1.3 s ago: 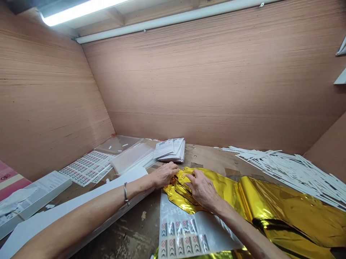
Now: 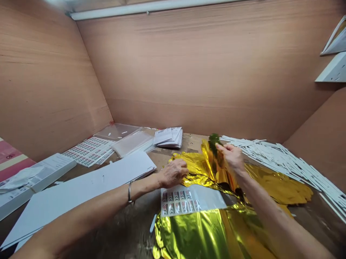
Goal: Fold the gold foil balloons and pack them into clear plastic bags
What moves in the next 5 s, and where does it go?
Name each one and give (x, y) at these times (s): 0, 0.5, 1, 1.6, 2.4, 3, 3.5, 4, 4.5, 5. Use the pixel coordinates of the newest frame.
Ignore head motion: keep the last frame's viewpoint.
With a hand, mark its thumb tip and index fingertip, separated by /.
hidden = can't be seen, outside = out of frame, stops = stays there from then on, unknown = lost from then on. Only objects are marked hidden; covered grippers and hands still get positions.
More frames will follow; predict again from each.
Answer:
gold foil balloon: (222, 165) (265, 180) stops
gold foil balloon: (192, 164) (192, 164) (192, 164) (192, 164) (192, 164) (192, 164) (192, 164) (192, 164) (207, 164) (206, 166)
left hand: (185, 175)/(184, 178) (187, 198)/(184, 203) (186, 198)/(183, 203) (185, 194)/(185, 197) (191, 206)/(187, 206) (173, 160)/(176, 163) (174, 160)/(174, 165) (177, 161)/(175, 163) (174, 162)/(175, 163) (173, 161)/(176, 159)
right hand: (216, 145)/(219, 152) (298, 184)/(311, 188) (197, 198)/(200, 206) (199, 201)/(199, 206) (202, 204)/(199, 207) (199, 203)/(198, 208) (198, 172)/(198, 175) (193, 166)/(193, 169) (181, 165)/(182, 162) (175, 166)/(180, 161)

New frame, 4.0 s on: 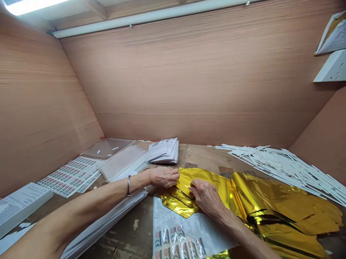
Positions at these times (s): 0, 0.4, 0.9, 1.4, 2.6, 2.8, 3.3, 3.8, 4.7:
gold foil balloon: (208, 181) (209, 184) (209, 185) (209, 186) (282, 204) stops
left hand: (173, 181)/(172, 184) (170, 182)/(171, 184) (169, 180)/(172, 178) (171, 173)/(175, 175) (180, 234)/(182, 232) (179, 240)/(179, 243) (177, 241)/(174, 250) (180, 245)/(177, 247) (172, 182)/(171, 185)
right hand: (192, 187)/(193, 191) (178, 186)/(179, 182) (171, 188)/(177, 181) (178, 177)/(178, 183) (281, 228)/(274, 223) (204, 239)/(207, 248) (188, 244)/(189, 248) (188, 244)/(191, 248) (194, 189)/(193, 194)

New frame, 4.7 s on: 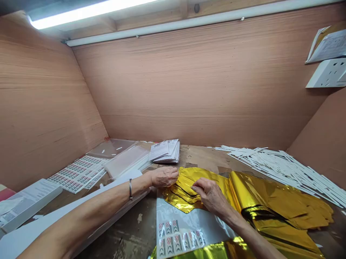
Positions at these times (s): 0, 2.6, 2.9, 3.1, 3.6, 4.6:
gold foil balloon: hidden (199, 189) (199, 189) (199, 189) (199, 189) (208, 180)
left hand: (173, 180)/(172, 184) (173, 232)/(166, 241) unknown
right hand: (194, 186)/(193, 191) (218, 227)/(214, 219) (186, 239)/(186, 249) (186, 238)/(188, 247) (186, 237)/(186, 244) (184, 182)/(183, 182)

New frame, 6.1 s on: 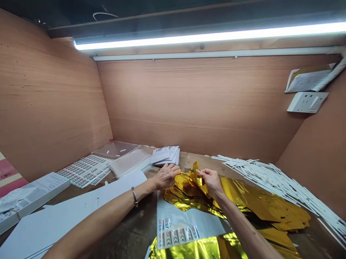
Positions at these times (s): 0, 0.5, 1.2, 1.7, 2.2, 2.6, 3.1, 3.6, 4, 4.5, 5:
gold foil balloon: (203, 186) (217, 180) (263, 204) stops
left hand: (175, 179)/(180, 175) (181, 180)/(180, 183) (165, 227)/(160, 237) (165, 235)/(160, 239) (164, 198)/(166, 202) (177, 184)/(174, 187) (175, 183)/(173, 186) (174, 183)/(172, 186) (180, 179)/(179, 181) (175, 178)/(175, 177) (179, 171)/(178, 177)
right hand: (197, 169)/(199, 176) (225, 169)/(225, 176) (196, 227)/(196, 232) (183, 240)/(182, 246) (183, 239)/(182, 246) (185, 215)/(186, 220) (190, 186)/(190, 191) (187, 187)/(186, 187) (183, 178)/(180, 181) (183, 174)/(183, 177) (181, 176)/(183, 178)

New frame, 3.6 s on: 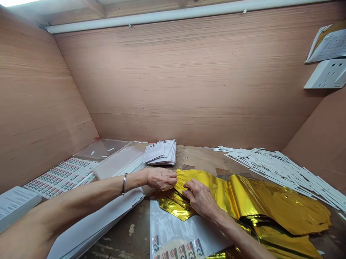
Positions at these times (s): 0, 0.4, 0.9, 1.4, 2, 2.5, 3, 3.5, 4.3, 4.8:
gold foil balloon: (208, 184) (208, 187) (208, 189) (210, 192) (212, 192) (211, 192) (209, 192) (239, 184) (252, 197) (264, 210)
gold foil balloon: hidden hidden hidden hidden hidden hidden hidden (192, 194) (198, 190) (196, 195)
left hand: (171, 186)/(168, 190) (178, 181)/(177, 184) (172, 180)/(172, 179) (176, 171)/(175, 178) (172, 172)/(173, 179) (172, 172)/(172, 179) (170, 167)/(172, 176) (176, 209)/(176, 207) (184, 179)/(187, 182) (158, 230)/(161, 220)
right hand: (186, 190)/(185, 191) (181, 180)/(178, 183) (180, 175)/(181, 178) (178, 178)/(180, 180) (180, 176)/(178, 177) (174, 185)/(175, 187) (174, 187)/(176, 190) (247, 174)/(254, 175) unknown

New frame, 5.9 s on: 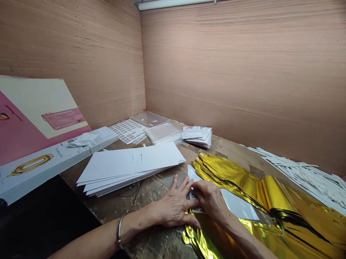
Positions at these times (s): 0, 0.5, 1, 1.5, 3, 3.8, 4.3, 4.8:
gold foil balloon: (230, 176) (230, 176) (230, 176) (229, 173) (240, 169) (318, 214) stops
left hand: (200, 229)/(203, 204) (201, 227)/(206, 203) (199, 226)/(206, 200) (195, 221)/(206, 200) (211, 180)/(208, 169) (210, 179)/(208, 171) (223, 204)/(236, 198) (220, 202)/(233, 193)
right hand: (194, 189)/(192, 193) (200, 187)/(199, 187) (213, 155)/(216, 154) (211, 157)/(211, 156) (244, 150)/(242, 153) (233, 211)/(222, 200) (229, 206)/(222, 201) (234, 210)/(233, 212)

